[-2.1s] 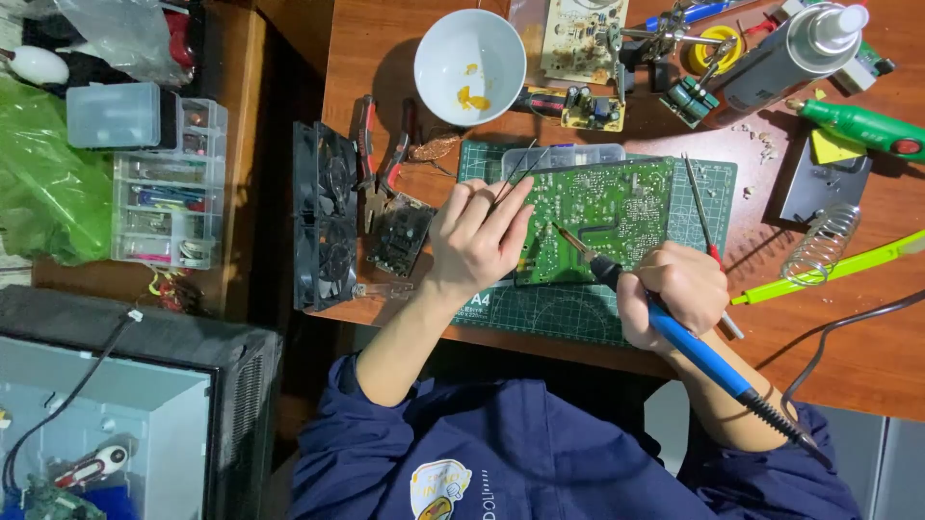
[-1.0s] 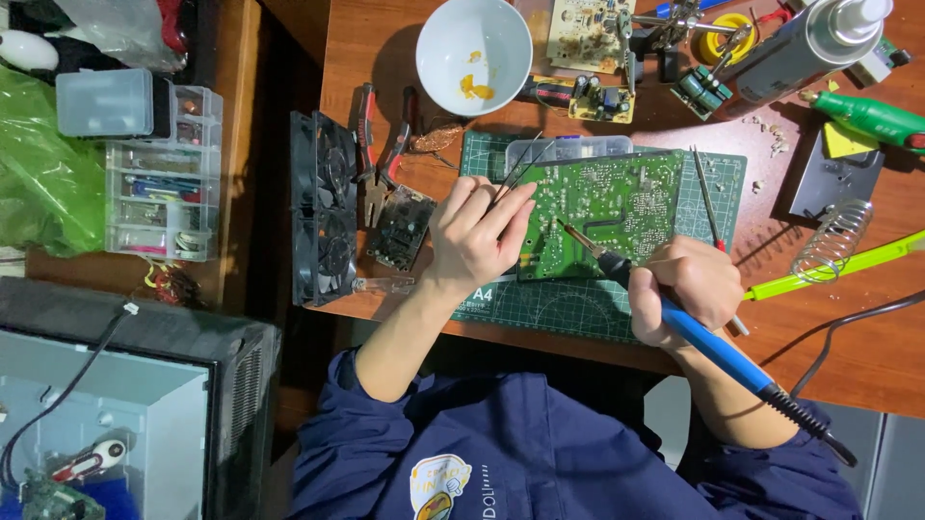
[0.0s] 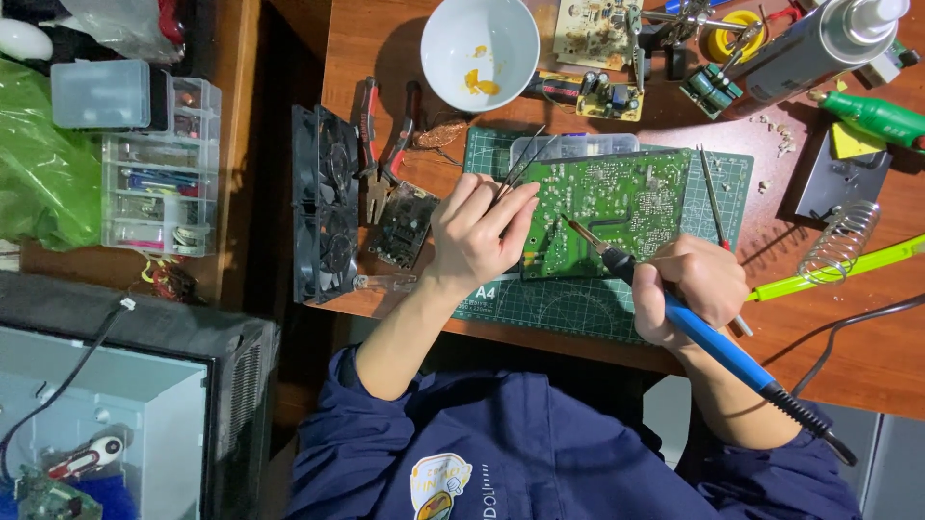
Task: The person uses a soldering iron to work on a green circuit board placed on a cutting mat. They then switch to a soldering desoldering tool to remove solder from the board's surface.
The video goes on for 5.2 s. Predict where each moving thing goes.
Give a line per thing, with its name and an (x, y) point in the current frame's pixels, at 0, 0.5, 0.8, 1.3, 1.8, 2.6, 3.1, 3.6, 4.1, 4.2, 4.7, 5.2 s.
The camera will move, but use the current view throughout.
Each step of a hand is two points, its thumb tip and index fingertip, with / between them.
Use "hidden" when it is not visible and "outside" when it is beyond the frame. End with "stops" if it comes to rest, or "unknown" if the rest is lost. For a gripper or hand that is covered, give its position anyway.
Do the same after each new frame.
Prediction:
right hand: (647, 260)/(649, 285) (648, 261)/(656, 291) (647, 259)/(655, 288) (647, 255)/(656, 285) (647, 254)/(654, 285) (657, 250)/(665, 286) (655, 250)/(663, 285) (653, 254)/(664, 288) (650, 262)/(656, 291) (652, 263)/(657, 292) (657, 263)/(658, 288) (666, 261)/(678, 290)

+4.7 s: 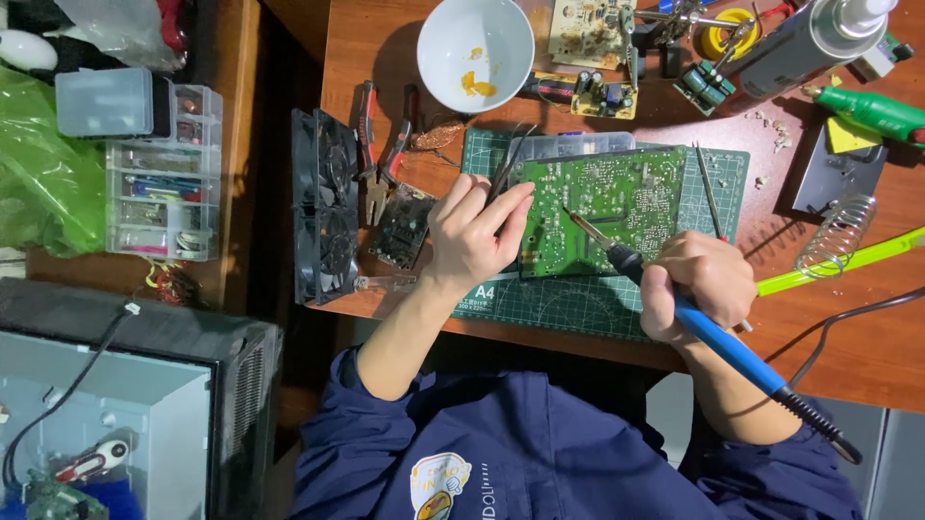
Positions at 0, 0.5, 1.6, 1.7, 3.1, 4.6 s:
right hand: (653, 259)/(655, 284) (662, 257)/(675, 286) (637, 257)/(641, 276) (637, 257)/(641, 277) (638, 261)/(643, 282) (646, 252)/(649, 276)

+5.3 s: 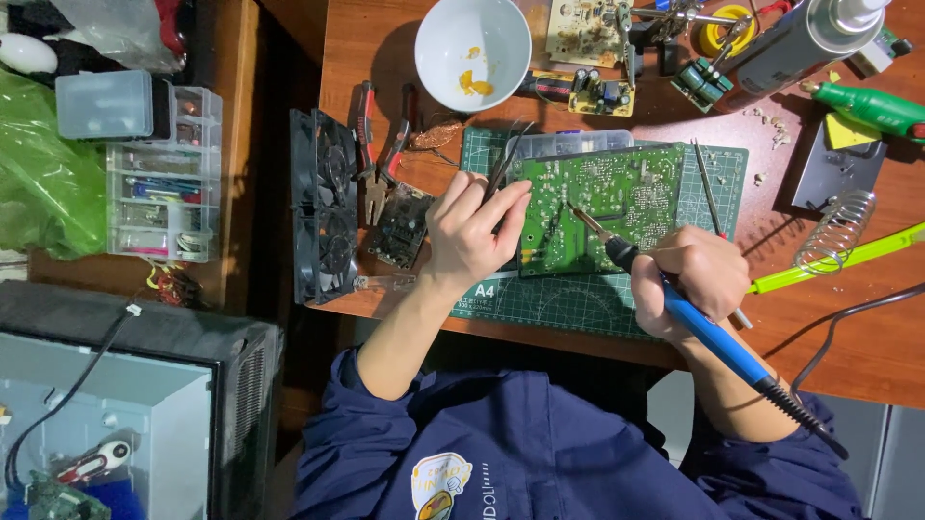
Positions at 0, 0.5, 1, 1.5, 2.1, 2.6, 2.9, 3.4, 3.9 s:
blue soldering iron: (689, 318) (694, 322) (694, 323) (703, 324) (704, 336) (714, 325) (707, 319) (692, 322) (675, 307)
right hand: (647, 250)/(650, 275) (651, 258)/(653, 280) (649, 263)/(650, 283) (661, 258)/(664, 282) (654, 272)/(659, 295) (667, 252)/(675, 284) (663, 253)/(671, 290) (649, 253)/(652, 283) (637, 245)/(629, 256)

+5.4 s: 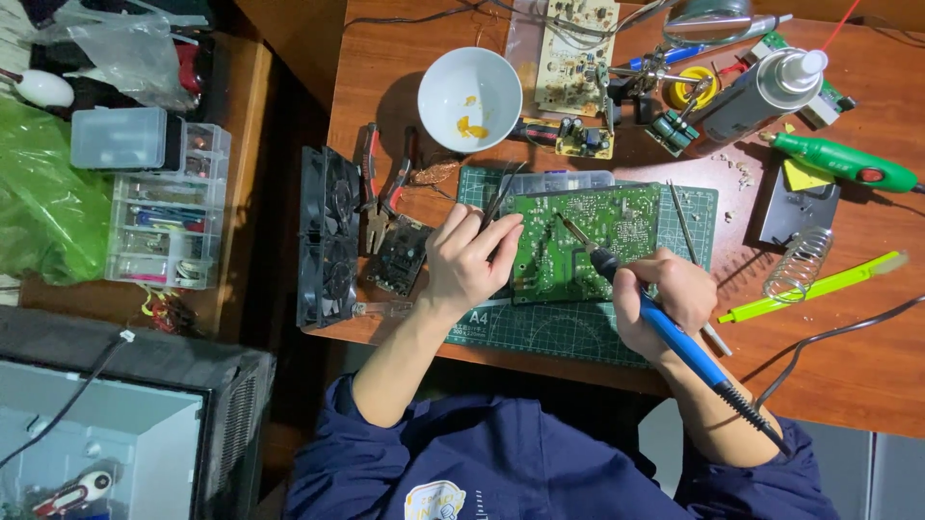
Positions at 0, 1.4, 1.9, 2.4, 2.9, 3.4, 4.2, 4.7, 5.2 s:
blue soldering iron: (663, 325) (659, 327) (661, 324) (662, 324) (665, 326) (654, 327) (659, 337) (685, 348) (768, 342)
black tweezers: (497, 196) (496, 197) (496, 196) (496, 196) (497, 196) (495, 195) (464, 178) (478, 200) (503, 204)
left hand: (516, 225)/(519, 220) (515, 225)/(518, 219) (515, 224)/(519, 221) (515, 225)/(519, 220) (514, 225)/(518, 220) (515, 225)/(518, 219) (497, 213)/(498, 191) (507, 218)/(506, 199) (501, 232)/(520, 209)
right hand: (623, 266)/(619, 280) (618, 269)/(613, 279) (621, 269)/(616, 278) (622, 269)/(617, 277) (625, 267)/(619, 280) (608, 273)/(607, 278) (613, 286)/(615, 302) (635, 290)/(639, 314) (767, 300)/(758, 287)

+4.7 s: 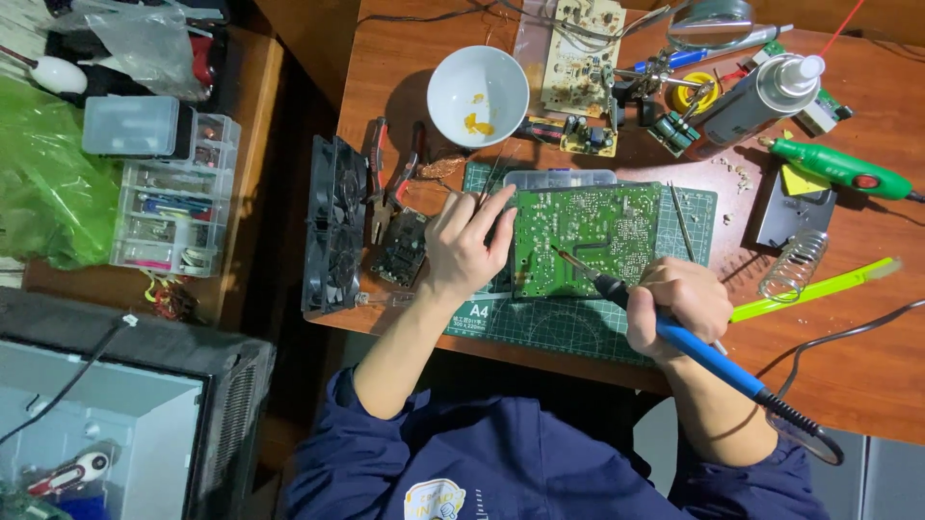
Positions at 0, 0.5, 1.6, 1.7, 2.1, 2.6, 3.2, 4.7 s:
blue soldering iron: (682, 338) (762, 332) (765, 349) (774, 349) (854, 442) (779, 439) (799, 398) (795, 349)
black tweezers: (484, 191) (509, 194) (607, 322) (609, 323) (592, 326) (594, 326) (603, 329) (591, 332)
left hand: (512, 210)/(511, 191) (506, 222)/(525, 200) (587, 331)/(609, 312) (590, 333)/(608, 315) (592, 329)/(603, 319) (597, 333)/(606, 322) (598, 338)/(608, 328) (590, 335)/(586, 328)
right hand: (635, 280)/(638, 305) (762, 290)/(754, 280) (704, 299)/(716, 295) (712, 307)/(725, 297) (858, 419)/(845, 379) (763, 396)/(767, 388) (786, 348)/(798, 344) (673, 299)/(688, 301)

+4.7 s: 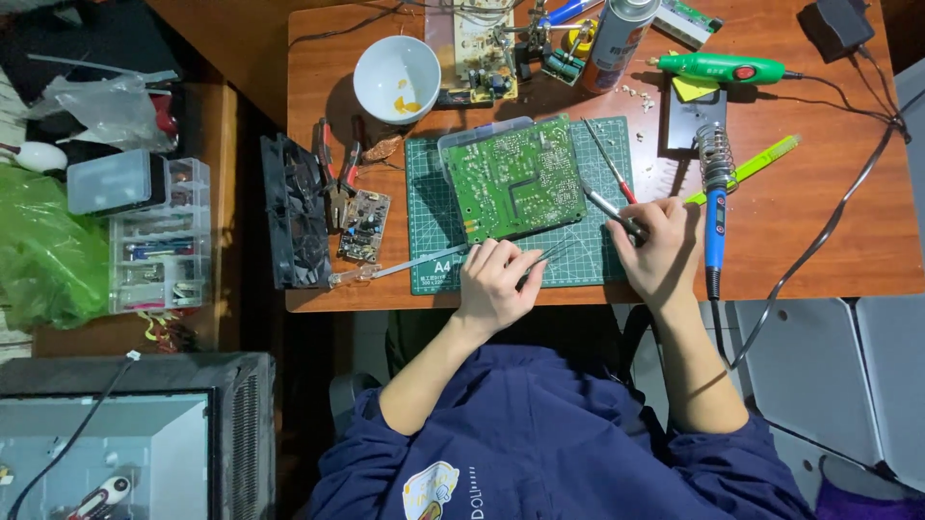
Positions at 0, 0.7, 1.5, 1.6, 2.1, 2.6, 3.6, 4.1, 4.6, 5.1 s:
black tweezers: (541, 257) (578, 243) (590, 213) stops
silver craft knife: (616, 215) (639, 211) (644, 191) (645, 188) (552, 265) (566, 275) (571, 293) (564, 297) (566, 299) (562, 311)
flat grey ribbon cable: (431, 257) (431, 257) (431, 257) (422, 256) (439, 254) (451, 275) (452, 288) stops
left hand: (541, 261)/(537, 256) (583, 249)/(578, 242) (516, 250)/(520, 240) (485, 247)/(483, 243) (462, 250)/(446, 270) (472, 268)/(477, 277) (510, 262)/(507, 259) stops
right hand: (613, 218)/(627, 216) (638, 205)/(643, 210) (648, 211)/(648, 201) (646, 220)/(634, 206) (542, 265)/(546, 266) (558, 254)/(548, 250) (549, 266)/(554, 270) (539, 271)/(545, 276) (537, 269)/(545, 274) (534, 279)/(541, 280)

